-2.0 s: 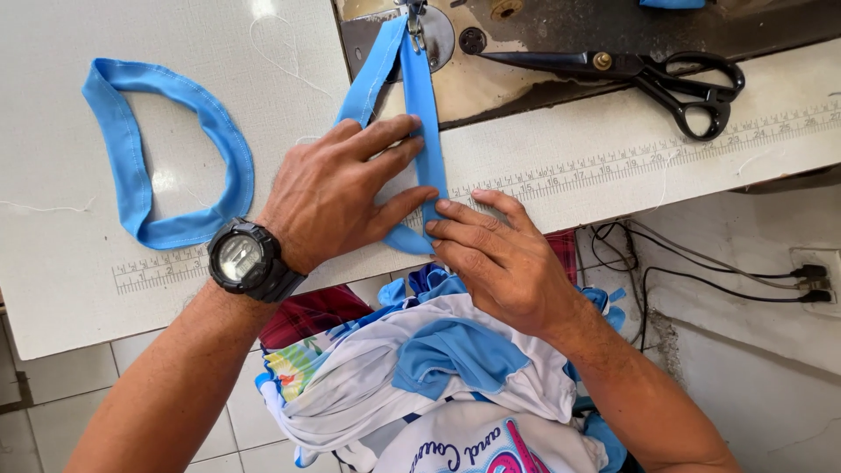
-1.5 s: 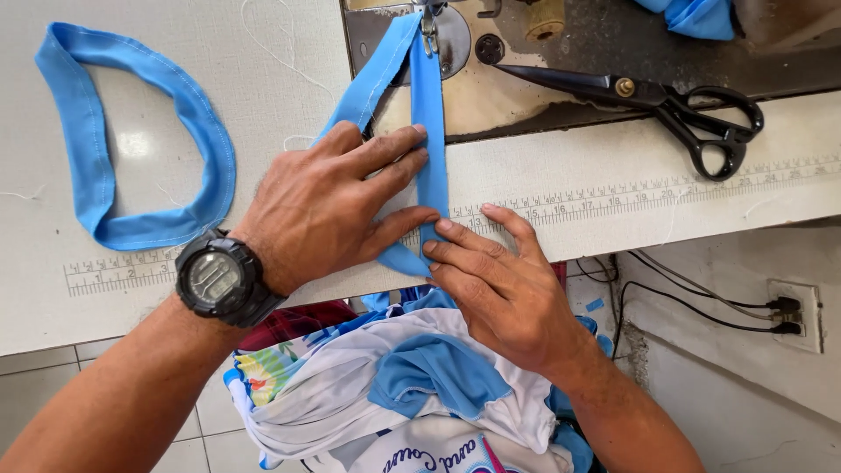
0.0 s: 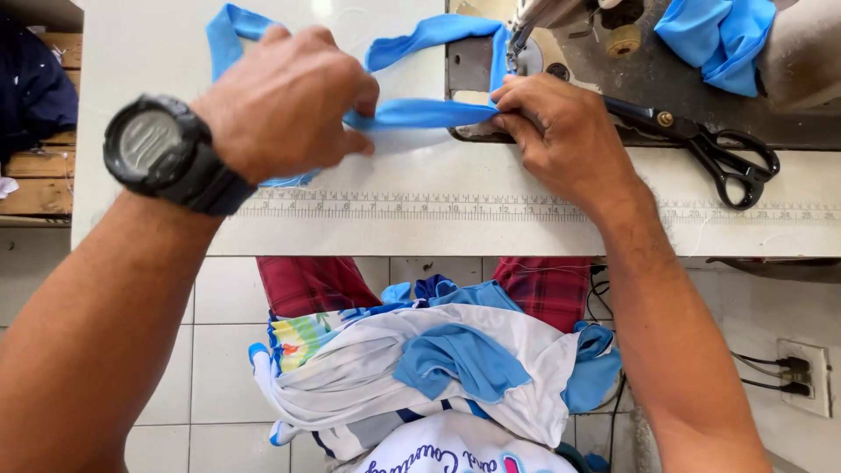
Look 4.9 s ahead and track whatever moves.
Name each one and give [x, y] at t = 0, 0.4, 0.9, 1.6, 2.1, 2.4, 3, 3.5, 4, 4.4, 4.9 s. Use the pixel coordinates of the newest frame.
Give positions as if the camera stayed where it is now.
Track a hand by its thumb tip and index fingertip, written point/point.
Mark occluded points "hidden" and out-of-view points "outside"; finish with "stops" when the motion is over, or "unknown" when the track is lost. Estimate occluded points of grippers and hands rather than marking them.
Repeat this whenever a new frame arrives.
light blue fabric loop: [434, 113] [418, 134] [409, 89] [391, 44] [480, 156] [493, 152] [505, 144] [510, 119] [514, 123] [515, 115] [516, 103]
left hand: [377, 150]/[367, 124] [362, 173]/[345, 148] [334, 180]/[322, 162] [280, 93]/[289, 86] [417, 279]/[419, 265] [454, 286]/[435, 295] [481, 298]/[442, 288] [471, 187]/[488, 157] [505, 190]/[496, 170] [507, 200]/[501, 159] [512, 192]/[502, 150]
right hand: [499, 119]/[492, 111] [501, 120]/[496, 112] [504, 121]/[501, 114] [505, 122]/[503, 113] [502, 129]/[501, 116] [473, 210]/[473, 195] [484, 237]/[480, 231] [494, 235]/[492, 235] [516, 237]/[502, 235] [516, 235]/[502, 232] [518, 223]/[508, 221]

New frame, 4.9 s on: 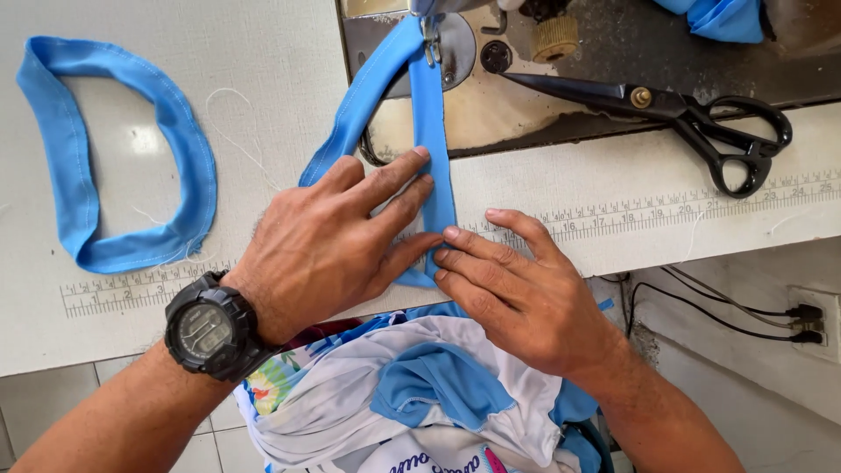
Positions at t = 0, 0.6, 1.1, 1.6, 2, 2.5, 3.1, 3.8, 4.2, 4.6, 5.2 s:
light blue fabric loop: [428, 125] [430, 99] [405, 74] [399, 182] [406, 175] [428, 140] [432, 130] [434, 83] [416, 90] [416, 108] [418, 102]
black tailor's scissors: [670, 108] [670, 108] [670, 108] [670, 108] [670, 108] [670, 108] [670, 108] [670, 108] [670, 108] [717, 116] [746, 114]
left hand: [443, 237]/[424, 184] [430, 141]/[422, 87] [379, 99]/[333, 88] [367, 298]/[358, 318] [395, 303]/[380, 325] [407, 239]/[427, 205] [406, 228]/[427, 196] [408, 141]/[432, 88] [412, 161]/[365, 146] [424, 202]/[398, 213] [416, 217]/[386, 209]
right hand: [451, 283]/[440, 279] [439, 181]/[429, 181] [414, 133]/[414, 123] [418, 196]/[398, 191] [413, 274]/[403, 272] [438, 270]/[429, 265] [439, 259]/[435, 258] [449, 141]/[432, 152] [428, 126]/[432, 129] [603, 74]/[619, 56] [546, 107]/[562, 89]

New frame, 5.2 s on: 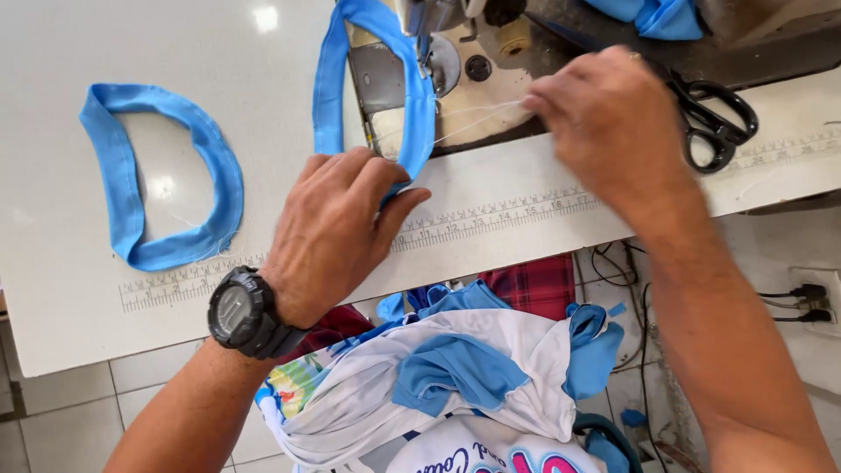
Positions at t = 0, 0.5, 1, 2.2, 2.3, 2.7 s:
light blue fabric loop: [418, 99] [424, 107] [422, 106] [434, 115] [435, 113] [433, 106]
left hand: [423, 193]/[397, 189] [427, 199]/[421, 196] [421, 195]/[410, 195] [429, 147]/[425, 107] [431, 146]/[427, 109] [430, 127]/[425, 89]
right hand: [525, 103]/[536, 87] [438, 178]/[430, 151] [590, 91]/[585, 90] [445, 196]/[437, 193] [445, 194]/[436, 192] [442, 178]/[434, 175]

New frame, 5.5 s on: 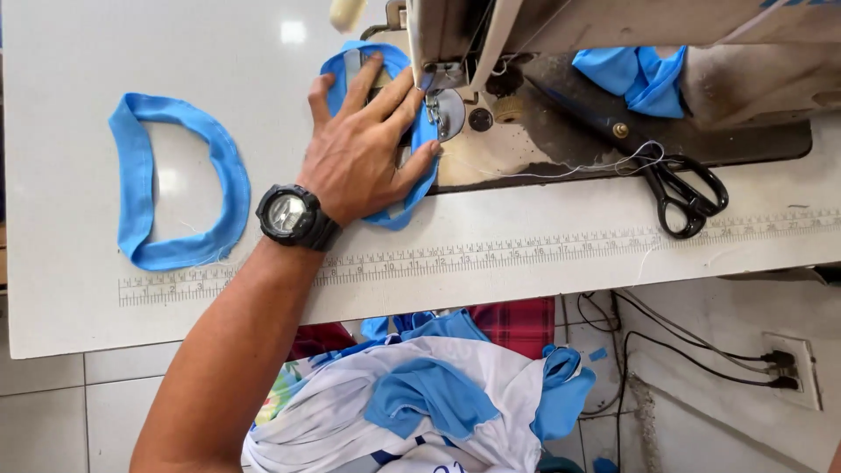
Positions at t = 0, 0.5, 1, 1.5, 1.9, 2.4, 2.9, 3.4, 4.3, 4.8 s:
light blue fabric loop: [418, 131] [369, 101] [328, 176] [326, 177] [325, 183] [321, 179] [324, 181] [326, 183] [287, 196] [292, 195]
black tailor's scissors: [635, 145] [635, 145] [635, 145] [645, 167] [494, 311] [374, 259] [362, 246] [378, 246] [359, 307] [389, 303]
left hand: [436, 148]/[420, 91] [389, 114]/[358, 41] [320, 191]/[298, 126] [347, 199]/[309, 143] [345, 208]/[313, 156] [344, 203]/[307, 152] [345, 205]/[307, 151] [346, 204]/[310, 150] [310, 209]/[270, 174] [310, 210]/[268, 170]

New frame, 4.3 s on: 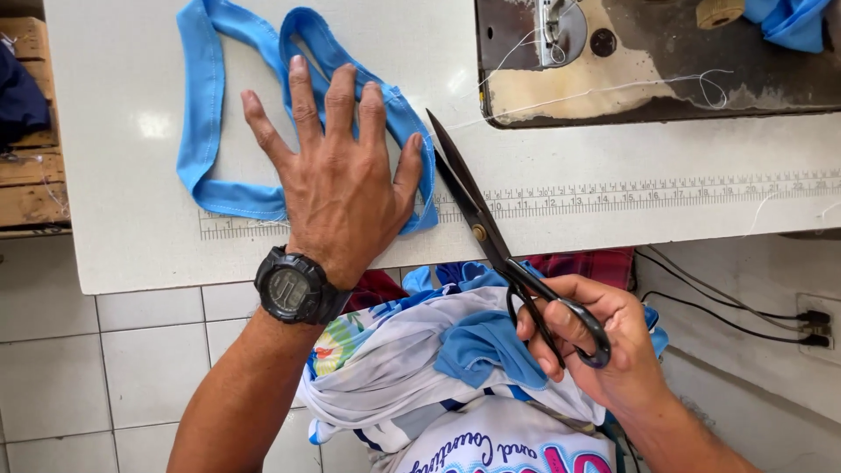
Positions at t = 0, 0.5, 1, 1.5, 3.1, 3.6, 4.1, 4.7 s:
light blue fabric loop: [397, 116] [402, 115] [379, 117] stops
black tailor's scissors: [490, 243] [529, 238] [777, 258] outside [769, 85] stops
left hand: [419, 134]/[374, 90] [417, 135]/[371, 85] [563, 155]/[518, 82] [621, 122]/[575, 95] [577, 177]/[581, 102] [540, 100]/[522, 84] outside [323, 266]/[304, 235]
right hand: [557, 311]/[530, 294] [581, 320]/[561, 294] [797, 367]/[774, 319] outside unknown

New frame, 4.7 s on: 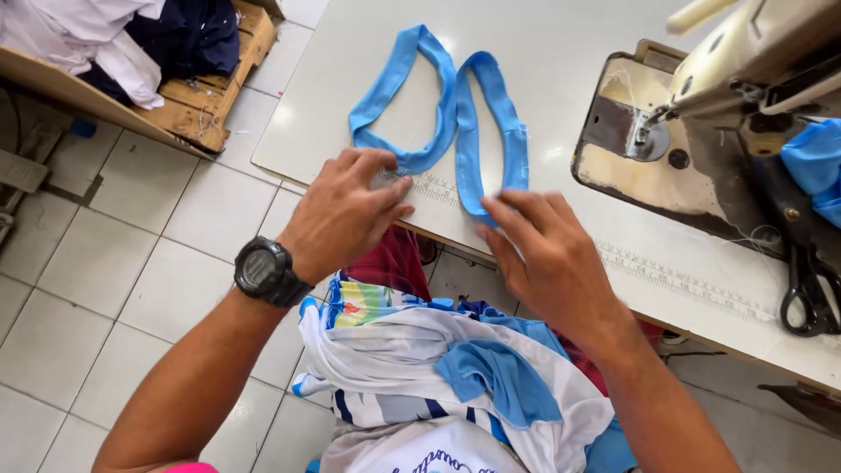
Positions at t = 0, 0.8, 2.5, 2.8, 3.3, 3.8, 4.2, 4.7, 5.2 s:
light blue fabric loop: [406, 102] [406, 102] [385, 184] [387, 180] [385, 178] [386, 177] [384, 179] [395, 192] [399, 208]
black tailor's scissors: [796, 230] [796, 230] [719, 380] [513, 318] [486, 276] [520, 284] [780, 350] [661, 324] [547, 258]
left hand: [410, 209]/[407, 183] [418, 215]/[433, 197] [452, 205]/[436, 175] [446, 191]/[440, 169] [441, 189]/[436, 167] [440, 190]/[436, 161] [435, 173]/[448, 159] [456, 161]/[449, 165] [455, 153]/[449, 158]
right hand: [479, 232]/[482, 198] [520, 159]/[480, 124] outside/[729, 431] [554, 391]/[536, 366] [490, 336]/[505, 304] [531, 355]/[539, 324] [771, 440]/[767, 413] [673, 429]/[694, 351] [562, 346]/[585, 291]

